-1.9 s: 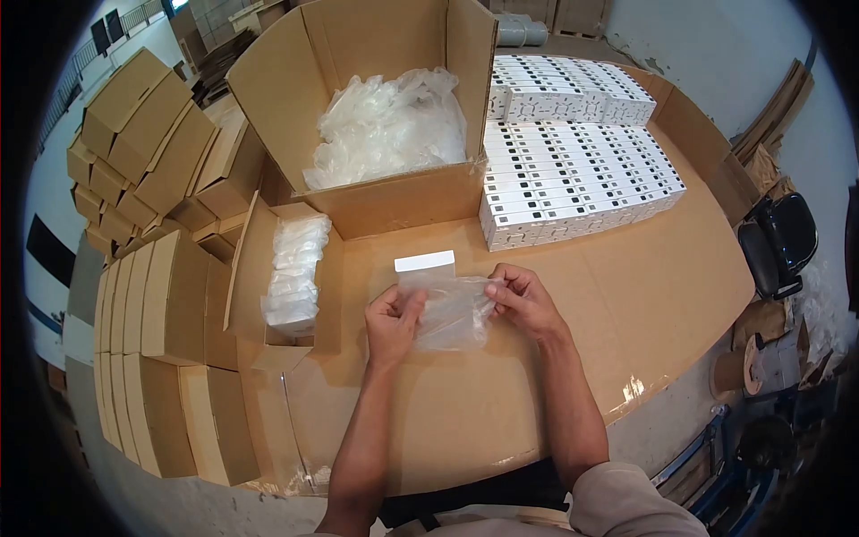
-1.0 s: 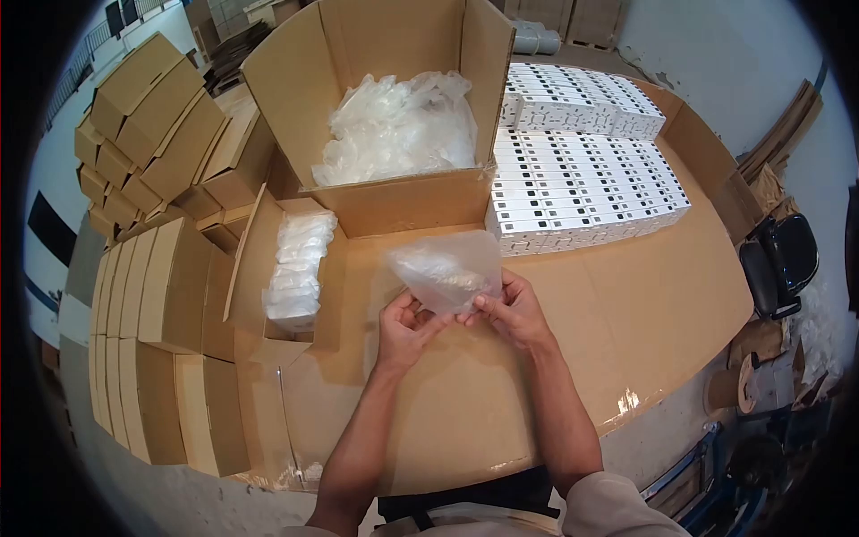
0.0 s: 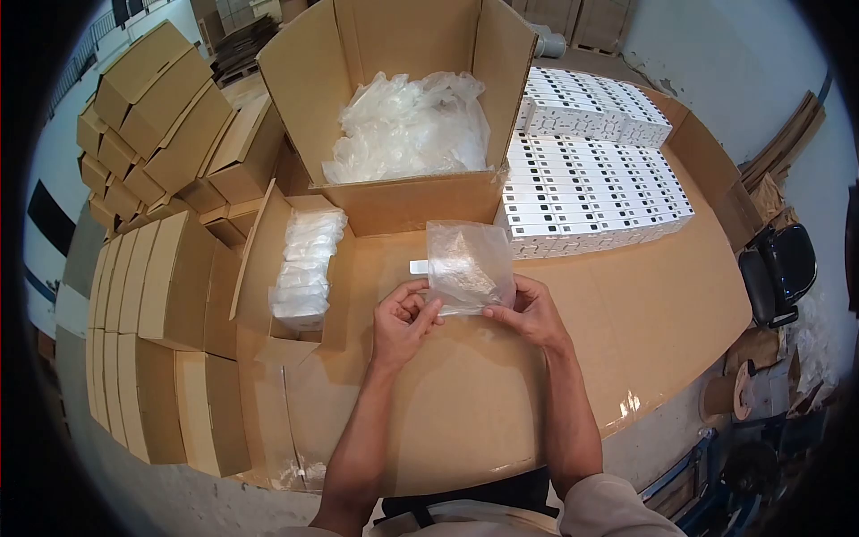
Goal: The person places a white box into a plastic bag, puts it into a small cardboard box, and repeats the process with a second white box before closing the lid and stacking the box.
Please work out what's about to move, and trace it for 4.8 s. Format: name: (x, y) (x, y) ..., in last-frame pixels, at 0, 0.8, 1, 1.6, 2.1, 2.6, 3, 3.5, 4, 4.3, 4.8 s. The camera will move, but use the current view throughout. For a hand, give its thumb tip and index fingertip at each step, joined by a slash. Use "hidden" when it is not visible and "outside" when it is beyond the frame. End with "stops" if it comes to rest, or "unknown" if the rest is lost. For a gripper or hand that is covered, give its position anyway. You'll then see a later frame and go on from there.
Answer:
clear plastic bag: (470, 267) (463, 313) (462, 314) (465, 317) (466, 317) (449, 317) (445, 316) (446, 315) (443, 312) (459, 317) (451, 311)
left hand: (439, 302)/(435, 290) (438, 298)/(443, 296) (428, 296)/(437, 302) (464, 317)/(453, 306) (464, 316)/(455, 304) (461, 324)/(450, 308) (459, 334)/(451, 319) (458, 335)/(452, 322) (463, 341)/(457, 325) (462, 337)/(455, 324) (454, 331)/(447, 318)
right hand: (484, 309)/(483, 289) (482, 309)/(483, 296) (472, 304)/(478, 299) (474, 303)/(482, 282) (483, 308)/(488, 299) (469, 317)/(472, 307) (463, 318)/(461, 307) (463, 321)/(465, 314) (456, 312)/(459, 307) (493, 286)/(492, 270) (462, 292)/(462, 257)

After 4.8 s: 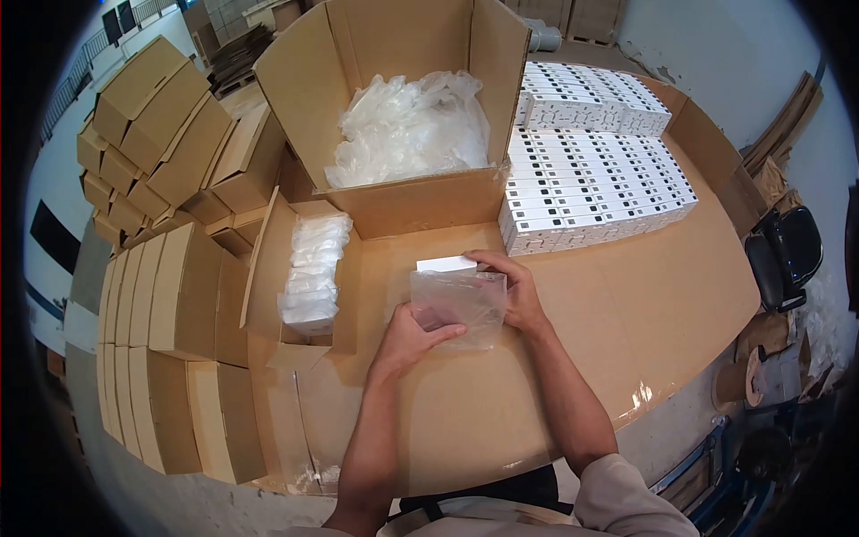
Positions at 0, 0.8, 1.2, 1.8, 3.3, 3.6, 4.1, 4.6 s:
small white box with logo: (447, 273) (505, 230) (483, 249) (475, 279) (454, 288) (454, 296) (457, 312) (452, 301)
left hand: (463, 329)/(456, 316) (468, 334)/(457, 324) (465, 330)/(457, 319) (463, 324)/(456, 310) (442, 292)/(444, 289) (441, 291)/(443, 288) (438, 290)/(441, 288) (422, 282)/(430, 275)
right hand: (469, 289)/(468, 255) (531, 251)/(541, 244) (516, 262)/(527, 256) (505, 271)/(512, 263) (479, 291)/(478, 260) (479, 289)/(474, 270) (477, 291)/(477, 290) (472, 293)/(470, 265)

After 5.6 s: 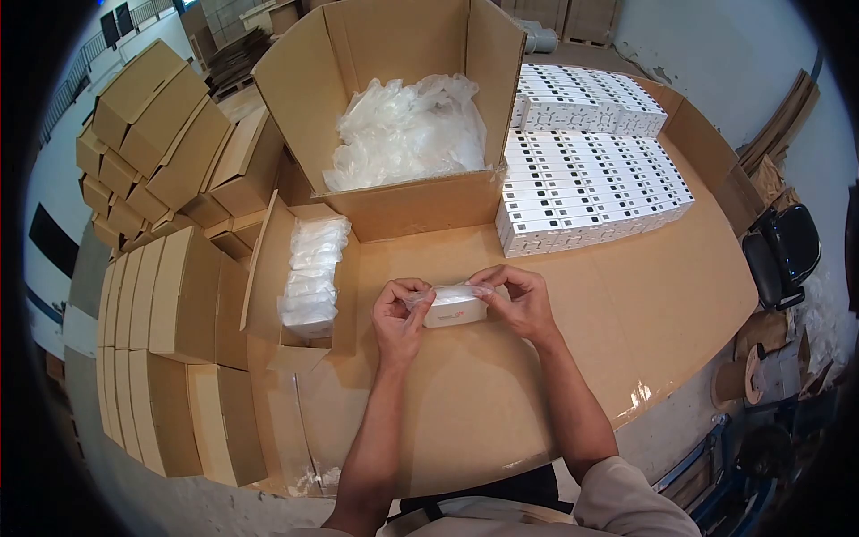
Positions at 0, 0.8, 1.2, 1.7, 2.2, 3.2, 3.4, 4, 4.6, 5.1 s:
clear plastic bag: (452, 303) (454, 301) (453, 304) (455, 305) (458, 291) (463, 300) (465, 298) (350, 299) (299, 330) (297, 340)
small white box with logo: (454, 306) (455, 305) (455, 307) (456, 308) (458, 293) (463, 301) (465, 299) (350, 302) (298, 330) (296, 340)
left hand: (431, 293)/(415, 302) (430, 294)/(415, 301) (433, 294)/(417, 300) (431, 295)/(417, 297) (437, 305)/(436, 302) (447, 309)/(432, 285) (442, 322)/(409, 287) (411, 446)/(404, 420) (407, 440)/(401, 414) (407, 438)/(400, 413)
right hand: (476, 291)/(481, 294) (484, 311)/(479, 295) (467, 315)/(456, 295) (467, 312)/(464, 293) (472, 297)/(473, 282) (484, 305)/(475, 279) (481, 305)/(475, 279) (386, 318)/(383, 296) (325, 341)/(310, 331) (317, 355)/(304, 339)

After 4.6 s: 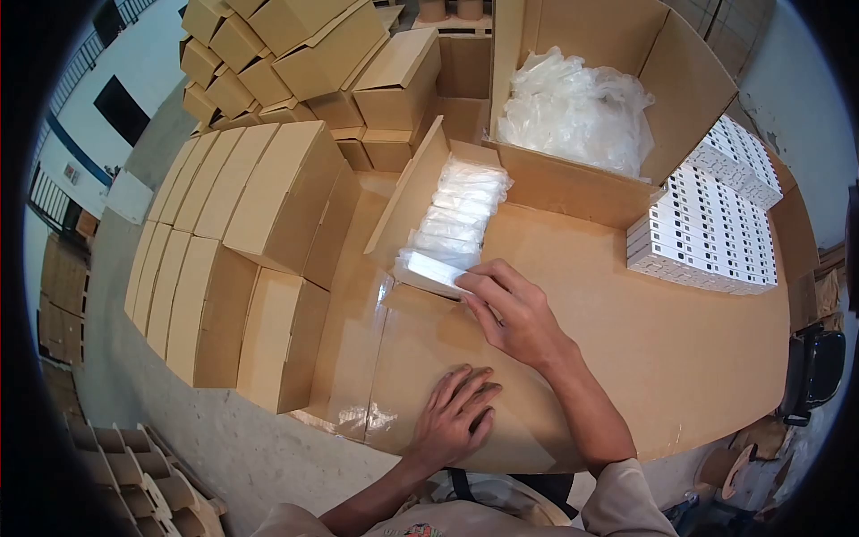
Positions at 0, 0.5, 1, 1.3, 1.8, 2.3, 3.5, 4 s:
clear plastic bag: (435, 275) (418, 282) (425, 284) stops
small white box with logo: (435, 275) (418, 282) (425, 285) stops
small white box with logo: hidden hidden hidden hidden (709, 151) (703, 149) (702, 169) (709, 200)
left hand: (489, 414)/(496, 388) (490, 412)/(495, 387) (503, 405)/(505, 378) (549, 346)/(550, 312) (576, 285)/(578, 250) unknown
right hand: (469, 298)/(463, 284) (445, 307)/(436, 286) (453, 336)/(443, 296) (571, 310)/(570, 298) (701, 184)/(714, 158) (705, 173)/(712, 148) (714, 180)/(715, 165) (717, 213)/(721, 196)

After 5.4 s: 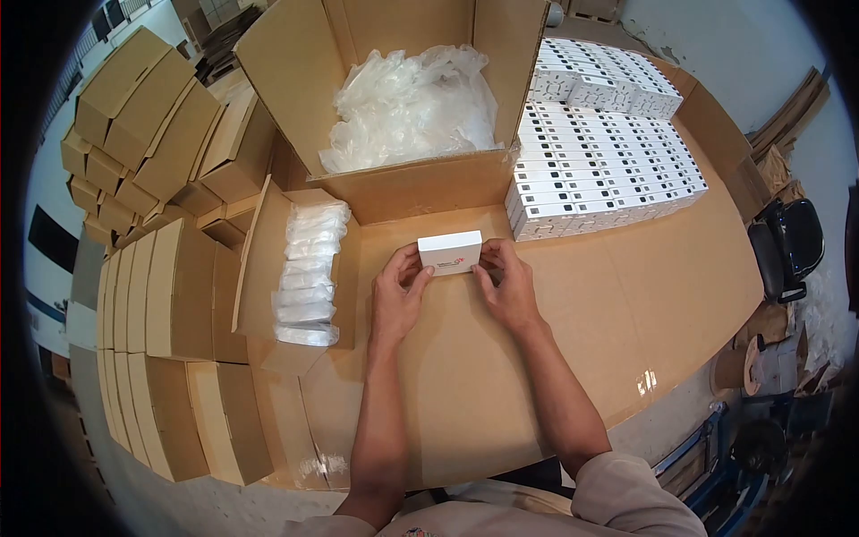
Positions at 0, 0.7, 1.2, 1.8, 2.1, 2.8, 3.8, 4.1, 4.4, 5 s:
crinkled clear plastic bag: hidden hidden hidden (400, 110) (397, 102) (479, 322) (475, 290) (497, 283) (459, 313) (454, 309)
left hand: (429, 270)/(422, 248) (411, 264)/(398, 239) (462, 150)/(454, 158) (410, 98)/(407, 107) (414, 99)/(400, 86) (469, 317)/(463, 291) (457, 298)/(453, 295) (453, 301)/(446, 297) (434, 291)/(431, 289) (412, 287)/(422, 293)
right hand: (477, 267)/(484, 248) (492, 273)/(494, 239) (490, 274)/(495, 242) (490, 274)/(493, 243) (494, 271)/(498, 243) (504, 285)/(497, 282) (506, 262)/(506, 269) (539, 251)/(531, 262) (486, 281)/(492, 284) (487, 282)/(489, 279)

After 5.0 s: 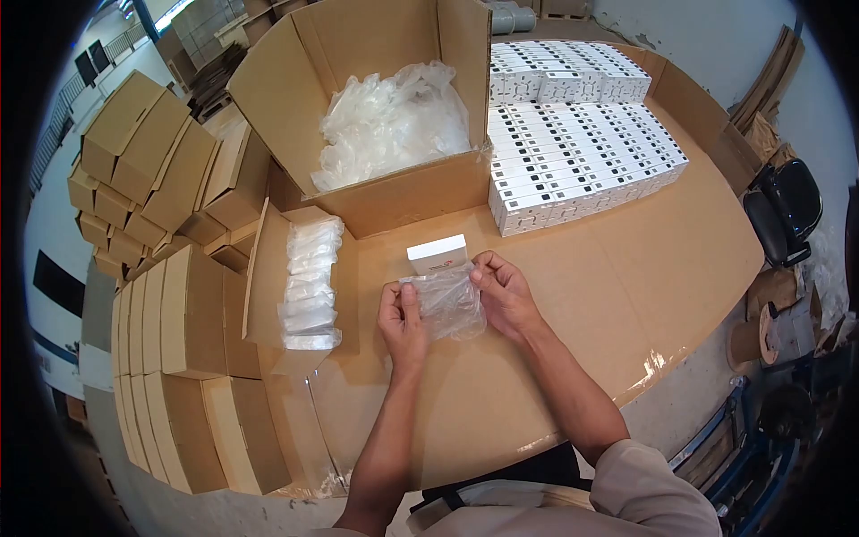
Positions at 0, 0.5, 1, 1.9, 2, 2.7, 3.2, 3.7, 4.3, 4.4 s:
crinkled clear plastic bag: (446, 302) (445, 305) (459, 293) (457, 307) (452, 299) (471, 296) (453, 317) (445, 305) stops
left hand: (405, 286)/(415, 292) (397, 284)/(408, 288) (462, 308)/(456, 290) (432, 306)/(430, 299) (427, 300)/(426, 300) (435, 294)/(437, 305) (418, 286)/(424, 294) (397, 284)/(407, 287) (422, 286)/(419, 288) (444, 296)/(428, 282)
right hand: (473, 272)/(475, 270) (470, 271)/(469, 262) (490, 253)/(484, 263) (480, 259)/(476, 264) (489, 261)/(481, 253) (522, 240)/(515, 236) (462, 279)/(466, 290) (478, 261)/(472, 266) (473, 270)/(472, 277) (473, 270)/(473, 266)

